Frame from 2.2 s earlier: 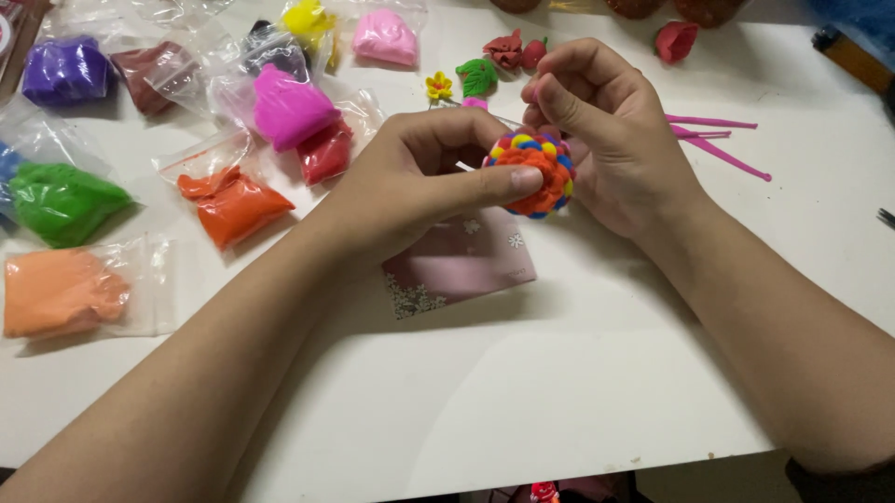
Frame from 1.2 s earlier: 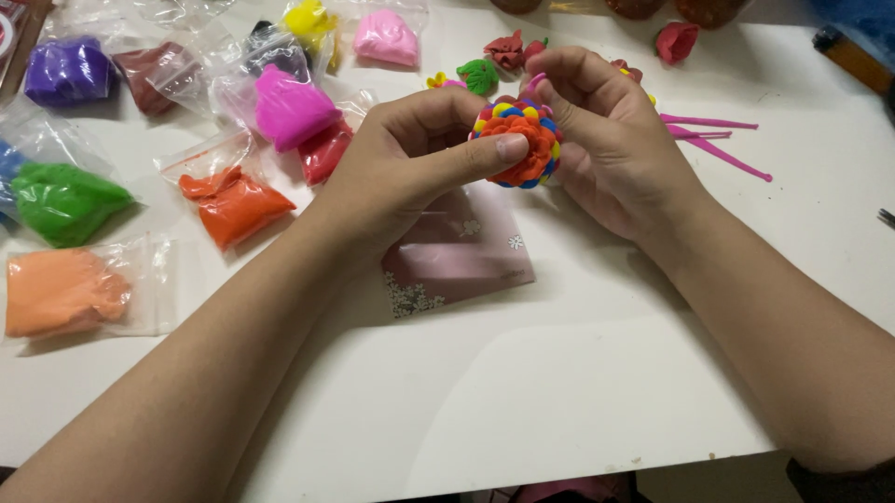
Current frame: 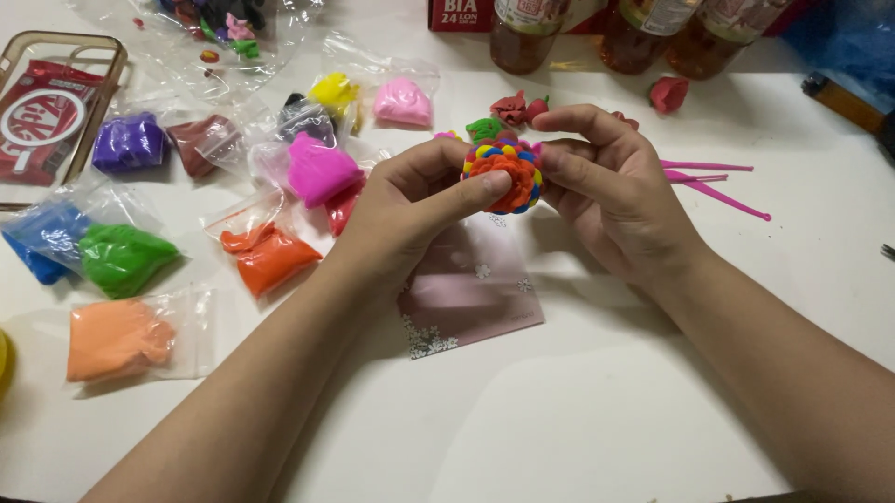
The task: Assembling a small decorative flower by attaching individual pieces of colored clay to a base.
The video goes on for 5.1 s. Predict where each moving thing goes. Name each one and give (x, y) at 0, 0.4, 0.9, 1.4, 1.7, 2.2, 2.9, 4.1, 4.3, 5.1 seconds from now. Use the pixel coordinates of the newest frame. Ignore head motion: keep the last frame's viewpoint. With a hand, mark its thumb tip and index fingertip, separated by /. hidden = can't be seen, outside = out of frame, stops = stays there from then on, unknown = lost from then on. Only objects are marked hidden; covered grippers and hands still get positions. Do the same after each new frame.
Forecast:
multicolored clay flower: (502, 175) (501, 171) (493, 166) (543, 255) (546, 278) (540, 254) (533, 232) (515, 198) stops
pink clay petal: (536, 149) (537, 153) (532, 154) (586, 260) (587, 288) (581, 256) (575, 229) (555, 190) stops
pink clay petal: (445, 136) (437, 133) (416, 124) (490, 178) (495, 196) (527, 167) (575, 125) (568, 148) hidden hidden
pink clay petal: hidden hidden hidden hidden hidden hidden (500, 173) (462, 146) stops
left hand: (500, 183)/(495, 181) (501, 181)/(494, 177) (502, 171)/(481, 172) (538, 262)/(533, 254) (542, 283)/(540, 276) (540, 257)/(538, 248) (533, 235)/(523, 232) (514, 198)/(509, 198) (515, 197)/(504, 200) (513, 193)/(499, 200)
right hand: (547, 155)/(540, 125) (546, 158)/(540, 126) (549, 161)/(532, 130) (516, 191)/(496, 175) (509, 205)/(483, 192) (514, 191)/(508, 199) (586, 104)/(565, 149) (586, 105)/(577, 169) (557, 134)/(552, 156) (549, 148)/(544, 150)

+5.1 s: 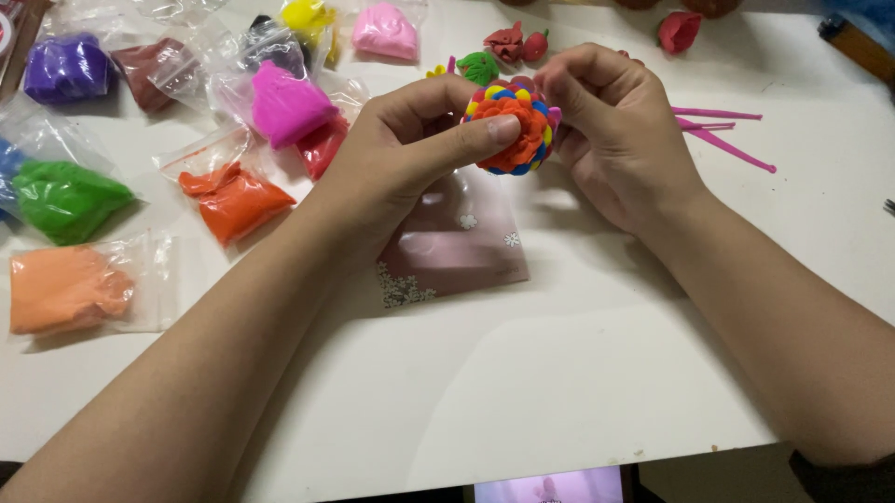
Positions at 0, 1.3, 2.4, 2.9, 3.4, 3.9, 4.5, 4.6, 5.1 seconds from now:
multicolored clay flower: (510, 127) (499, 112) (471, 65) (471, 61) (482, 71) (484, 82) (491, 95) (492, 97) (494, 101)
pink clay petal: hidden (543, 95) (509, 30) (508, 30) (518, 35) (507, 36) (512, 48) (515, 51) (517, 55)
pink clay petal: (450, 64) (442, 52) hidden hidden hidden hidden (424, 48) stops
left hand: (510, 124)/(494, 135) (497, 105)/(462, 120) (458, 59)/(445, 82) (455, 60)/(440, 87) (476, 75)/(471, 75) (497, 103)/(472, 92) (504, 115)/(478, 113) (506, 121)/(474, 119) (507, 125)/(485, 118)
right hand: (551, 78)/(545, 83) (559, 77)/(553, 97) (615, 20)/(506, 82) (605, 30)/(488, 91) (553, 124)/(517, 89) (565, 96)/(525, 88) (582, 64)/(506, 86) stops

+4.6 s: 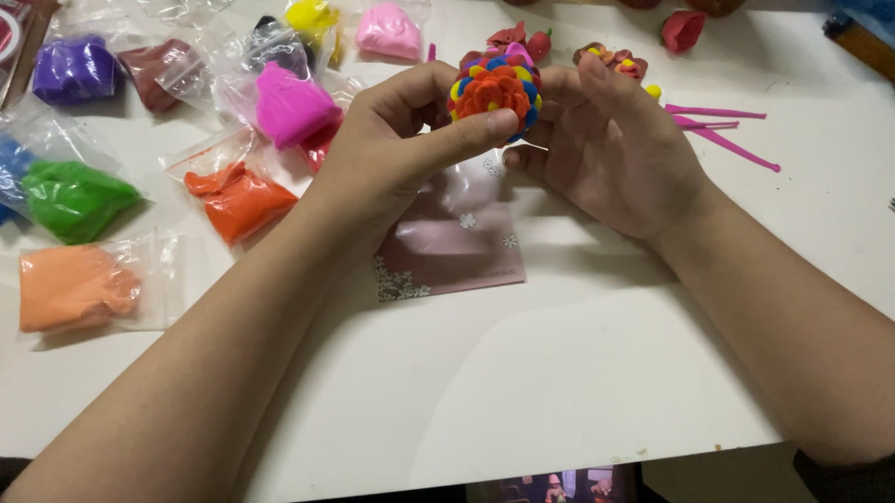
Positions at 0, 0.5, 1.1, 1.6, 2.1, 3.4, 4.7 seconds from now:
multicolored clay flower: (495, 98) (497, 102) (540, 200) (539, 201) (505, 113) (480, 80) (477, 70)
pink clay petal: (517, 52) (519, 56) (578, 174) (578, 177) hidden hidden hidden
pink clay petal: (432, 53) (432, 54) (496, 127) hidden hidden hidden hidden
left hand: (509, 121)/(477, 119) (510, 126)/(488, 119) (537, 229)/(521, 211) (540, 230)/(531, 213) (509, 135)/(514, 119) (473, 88)/(484, 86) (469, 77)/(487, 70)
right hand: (585, 61)/(503, 87) (586, 60)/(507, 85) (508, 136)/(487, 124) (525, 101)/(516, 122) (563, 56)/(556, 86) (528, 115)/(504, 115) (563, 99)/(479, 96)

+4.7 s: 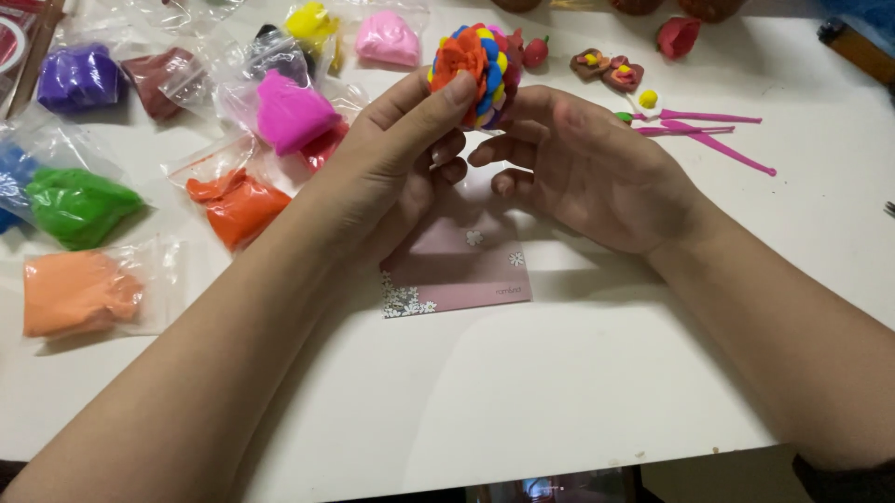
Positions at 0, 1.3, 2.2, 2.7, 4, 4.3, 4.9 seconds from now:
multicolored clay flower: (474, 78) (502, 107) (534, 181) (543, 198) (531, 166) (527, 163) (519, 140)
left hand: (466, 85)/(484, 78) (511, 137)/(484, 140) (533, 212)/(548, 193) (537, 230)/(544, 218) (530, 194)/(543, 180) (527, 190)/(538, 182) (518, 166)/(538, 148)
right hand: (559, 107)/(476, 104) (544, 131)/(500, 102) (498, 174)/(477, 132) (502, 142)/(490, 154) (549, 72)/(535, 101) (538, 85)/(495, 73) (545, 81)/(532, 82)

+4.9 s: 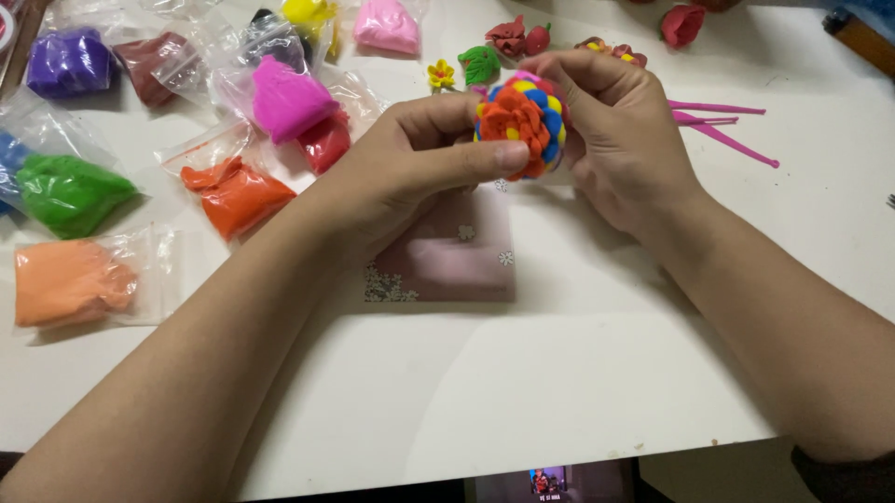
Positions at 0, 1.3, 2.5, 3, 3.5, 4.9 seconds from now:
multicolored clay flower: (520, 127) (467, 54) (467, 44) (505, 101) (542, 174) (495, 85)
left hand: (520, 153)/(540, 135) (466, 69)/(477, 73) (470, 67)/(462, 79) (497, 123)/(513, 100) (532, 201)/(529, 186) (499, 105)/(473, 113)
right hand: (548, 66)/(535, 69) (541, 85)/(512, 89) (590, 43)/(477, 74) (533, 80)/(497, 74) (502, 130)/(496, 129) (557, 59)/(544, 71)

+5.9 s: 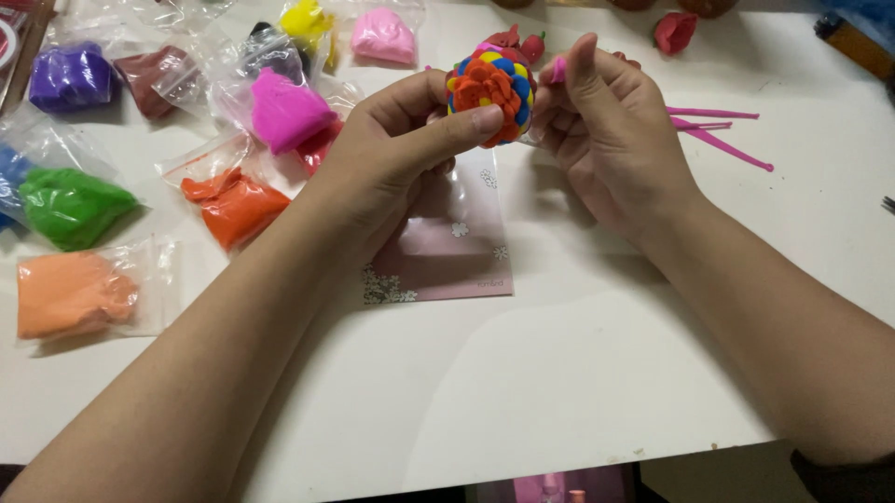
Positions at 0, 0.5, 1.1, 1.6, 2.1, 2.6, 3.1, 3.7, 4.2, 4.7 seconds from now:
multicolored clay flower: (491, 99) (499, 105) (496, 103) (497, 103) (497, 101) (497, 102) (498, 103) (503, 110) (512, 125) (511, 134)
pink clay petal: (559, 68) (543, 74) (537, 63) hidden hidden hidden hidden (552, 85) (550, 59) (519, 75)
left hand: (498, 114)/(468, 123) (502, 134)/(491, 122) (500, 127)/(487, 120) (500, 127)/(482, 123) (501, 125)/(489, 119) (499, 126)/(485, 121) (503, 128)/(490, 120) (511, 138)/(492, 130) (520, 155)/(480, 144) (506, 161)/(491, 126)
right hand: (587, 40)/(553, 83) (549, 74)/(531, 84) (549, 65)/(525, 82) (542, 72)/(530, 85) (523, 101)/(517, 81) (541, 82)/(537, 75) (574, 46)/(557, 86) (570, 57)/(560, 100) (592, 33)/(541, 64) (592, 29)/(510, 76)

